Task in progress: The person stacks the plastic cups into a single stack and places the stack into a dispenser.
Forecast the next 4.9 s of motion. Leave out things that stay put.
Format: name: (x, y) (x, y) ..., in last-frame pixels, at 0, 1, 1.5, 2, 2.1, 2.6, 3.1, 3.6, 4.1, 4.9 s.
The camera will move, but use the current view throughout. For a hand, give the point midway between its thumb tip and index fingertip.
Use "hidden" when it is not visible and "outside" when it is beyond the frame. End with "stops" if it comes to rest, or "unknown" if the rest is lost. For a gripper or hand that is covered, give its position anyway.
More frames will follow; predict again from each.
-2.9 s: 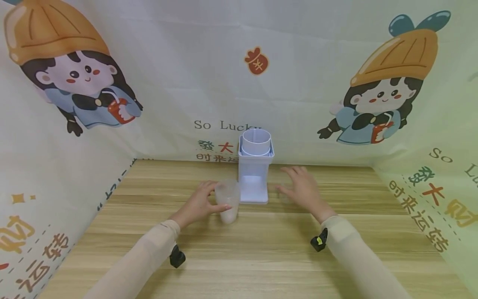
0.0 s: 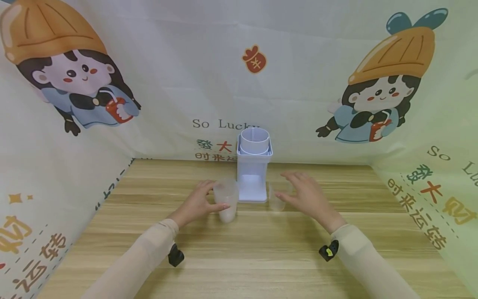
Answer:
single clear plastic cup: (279, 194) (269, 200) (262, 199) (258, 196) (258, 194) (257, 185) (256, 177) (253, 169) (239, 167) (226, 172)
right hand: (270, 181) (261, 187) (255, 186) (251, 182) (251, 181) (250, 172) (250, 165) (245, 158) (234, 156) (222, 163)

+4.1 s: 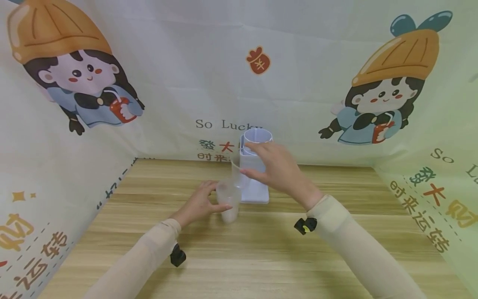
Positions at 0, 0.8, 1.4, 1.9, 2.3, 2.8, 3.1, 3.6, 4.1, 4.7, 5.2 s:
single clear plastic cup: (242, 167) (229, 173) (228, 182) (228, 188) (228, 191) (229, 193) (229, 195) (229, 196) hidden hidden hidden
right hand: (237, 157) (225, 164) (223, 171) (223, 176) (222, 179) (221, 182) (222, 183) (222, 184) (222, 185) (225, 184) (229, 179)

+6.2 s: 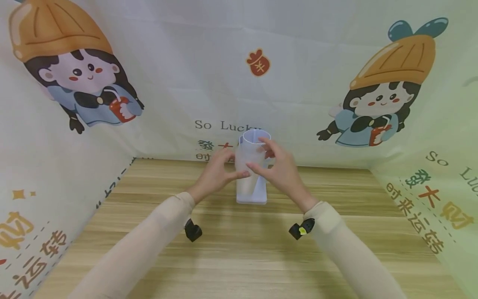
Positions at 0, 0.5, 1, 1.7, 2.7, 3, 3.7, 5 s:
stack of translucent plastic cups: (249, 169) (256, 149) (259, 131) (261, 113) (258, 122) (258, 128) (258, 135) (257, 138)
left hand: (241, 164) (246, 147) (247, 126) (250, 111) (248, 122) (247, 128) (246, 133) (244, 134)
right hand: (247, 151) (254, 133) (258, 113) (260, 96) (256, 110) (254, 116) (254, 122) (256, 128)

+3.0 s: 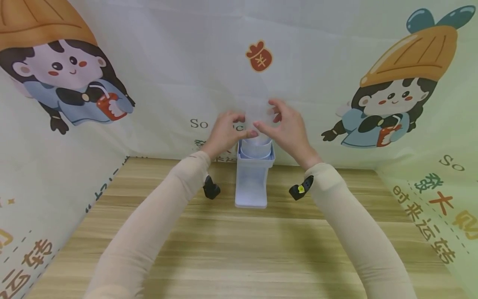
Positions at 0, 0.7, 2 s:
stack of translucent plastic cups: (258, 128) (258, 135) (257, 138)
right hand: (254, 115) (254, 121) (256, 127)

